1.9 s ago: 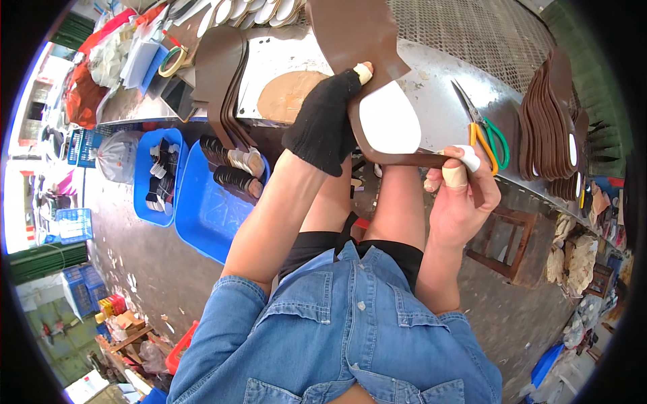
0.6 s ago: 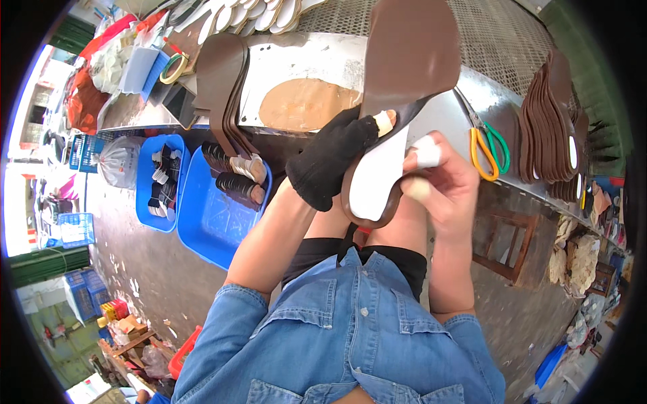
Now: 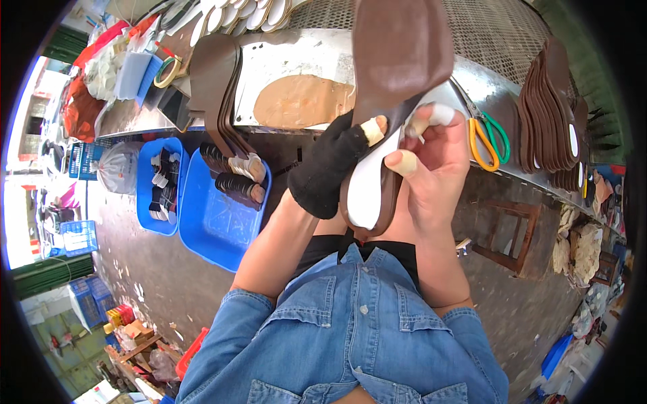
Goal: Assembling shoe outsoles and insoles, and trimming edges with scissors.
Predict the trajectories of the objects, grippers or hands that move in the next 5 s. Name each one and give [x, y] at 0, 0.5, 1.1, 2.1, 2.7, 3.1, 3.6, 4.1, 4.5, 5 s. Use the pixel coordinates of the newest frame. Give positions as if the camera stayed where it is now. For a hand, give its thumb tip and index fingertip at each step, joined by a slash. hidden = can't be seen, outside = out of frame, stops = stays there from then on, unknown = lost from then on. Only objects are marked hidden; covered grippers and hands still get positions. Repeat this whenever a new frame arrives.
insole with brown leather cover: [389, 109] [382, 108] [359, 82] [344, 69] [322, 60] [283, 84] [292, 85] [305, 77] [334, 97] [336, 102]
left hand: [377, 122]/[393, 123] [364, 130]/[385, 126] [352, 103]/[360, 93] [343, 83]/[335, 72] [330, 74]/[335, 65] [348, 110]/[356, 96] [344, 109]/[353, 100] [347, 101]/[355, 96] [322, 95]/[317, 85] [323, 102]/[329, 96]
right hand: [379, 163]/[416, 111] [369, 143]/[372, 91] [360, 140]/[379, 147] [381, 120]/[380, 115] [371, 130]/[372, 126] [381, 129]/[378, 139] [378, 144]/[374, 142] [378, 146]/[376, 127] [402, 166]/[395, 152] [401, 171]/[399, 157]

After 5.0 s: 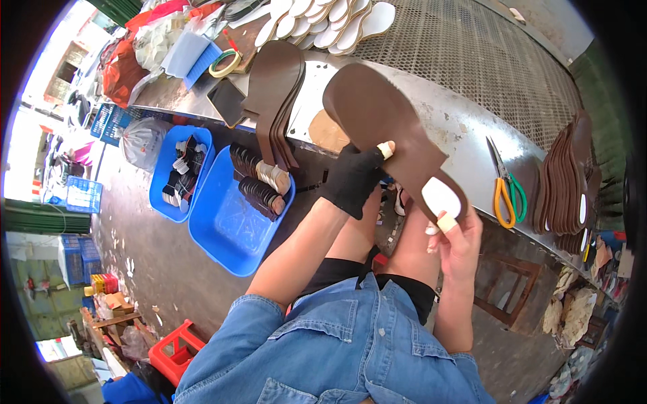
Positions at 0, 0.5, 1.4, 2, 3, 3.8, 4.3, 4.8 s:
insole with brown leather cover: [396, 141] [430, 195] [428, 142] [423, 159] [443, 158] [456, 182] [460, 184] [464, 164]
left hand: [384, 139]/[388, 134] [424, 185]/[425, 164] [407, 147]/[416, 141] [400, 122]/[422, 129] [430, 177]/[433, 167] [446, 181]/[450, 181] [448, 179]/[444, 186] [449, 187]/[453, 178]
right hand: [440, 215]/[438, 203] [446, 167]/[447, 147] [438, 203]/[449, 184] [413, 234]/[419, 210] [447, 203]/[432, 190] [468, 172]/[457, 158] [474, 173]/[444, 165] [472, 166]/[464, 149]

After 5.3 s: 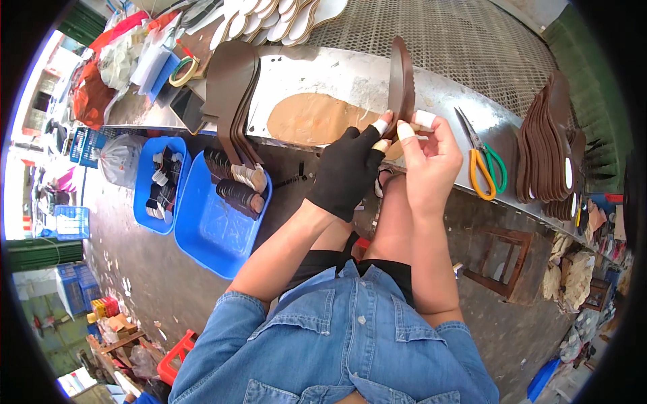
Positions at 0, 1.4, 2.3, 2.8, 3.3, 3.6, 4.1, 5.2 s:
insole with brown leather cover: [401, 106] [404, 142] [408, 140] [404, 144] [391, 140] [388, 150] [404, 152] [380, 115]
left hand: [376, 152]/[386, 116] [350, 130]/[378, 142] [371, 150]/[371, 157] [384, 142]/[390, 139] [358, 117]/[360, 115] [351, 106]/[372, 128] [370, 122]/[384, 139] [379, 138]/[386, 128]
right hand: [404, 126]/[411, 120] [413, 121]/[406, 106] [418, 128]/[418, 107] [420, 136]/[412, 116] [389, 159]/[390, 137] [424, 139]/[403, 128] [439, 137]/[413, 129] [417, 184]/[403, 182]

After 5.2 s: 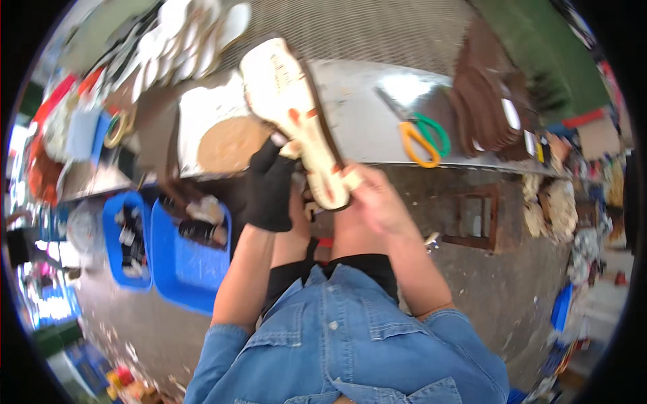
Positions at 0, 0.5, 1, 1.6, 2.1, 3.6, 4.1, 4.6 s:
insole with brown leather cover: [298, 119] [509, 67] [488, 71] hidden hidden hidden hidden hidden
green and yellow scissors: [416, 128] [425, 130] [370, 95] [325, 72] stops
large stack of brown insoles: [483, 101] [483, 101] [478, 107] [422, 94] [406, 95] [388, 86] stops
left hand: [296, 144]/[302, 132] [431, 180]/[438, 155] [388, 122]/[387, 102] [415, 98]/[390, 75] [296, 109]/[287, 84] [81, 140]/[79, 148] [112, 145]/[101, 141] [113, 145]/[105, 138]
right hand: [347, 177]/[333, 178] [512, 106]/[526, 94] [516, 129]/[500, 128] [466, 126]/[467, 123] [469, 137]/[465, 130] [463, 121]/[465, 122] stops

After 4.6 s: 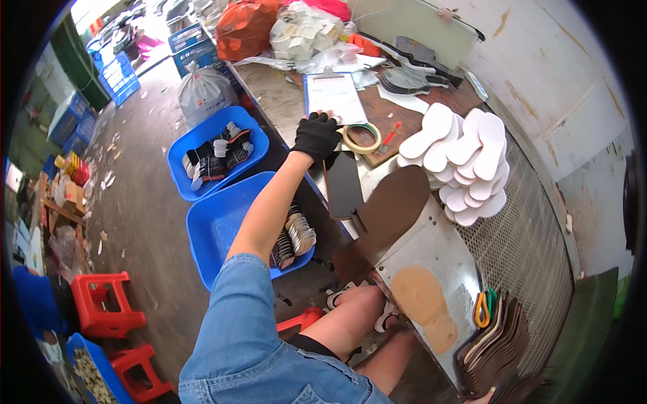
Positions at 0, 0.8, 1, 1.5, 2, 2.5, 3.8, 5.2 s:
small stack of brown insoles: [513, 396] [513, 396] [513, 396] [515, 379] [507, 372] [509, 376] [514, 383] [518, 389]
blue clipboard with papers: [335, 100] [337, 96] [414, 165] stops
left hand: [337, 135]/[338, 118] [329, 102]/[317, 90] [454, 227]/[463, 217] [470, 342]/[480, 327] [480, 356]/[490, 333] [475, 357]/[490, 335] stops
right hand: [496, 385]/[496, 384] [489, 386]/[484, 385] outside [495, 396]/[510, 399] [491, 393]/[499, 390] [491, 402]/[505, 393] [487, 394]/[496, 387] [478, 387]/[488, 371]

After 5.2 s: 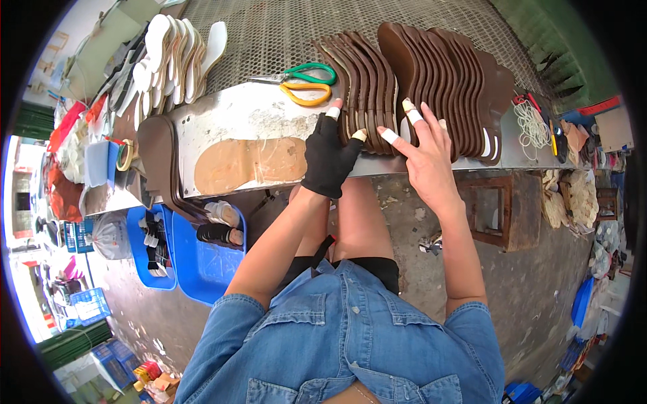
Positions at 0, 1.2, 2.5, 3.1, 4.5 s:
large stack of brown insoles: [389, 93] [396, 92] [396, 108] [404, 103] [383, 98]
small stack of brown insoles: [477, 99] [466, 99] [484, 110] [484, 110] [450, 99]
white elastic band: hidden hidden hidden [535, 134] [409, 125]
left hand: [360, 135]/[337, 102] [359, 108]/[349, 113] [340, 104]/[339, 90] [336, 152]/[335, 132] [338, 126]/[340, 108]
right hand: [417, 153]/[390, 127] [478, 111]/[485, 116] [481, 120]/[484, 125] [531, 134]/[532, 131] [470, 109]/[466, 107]

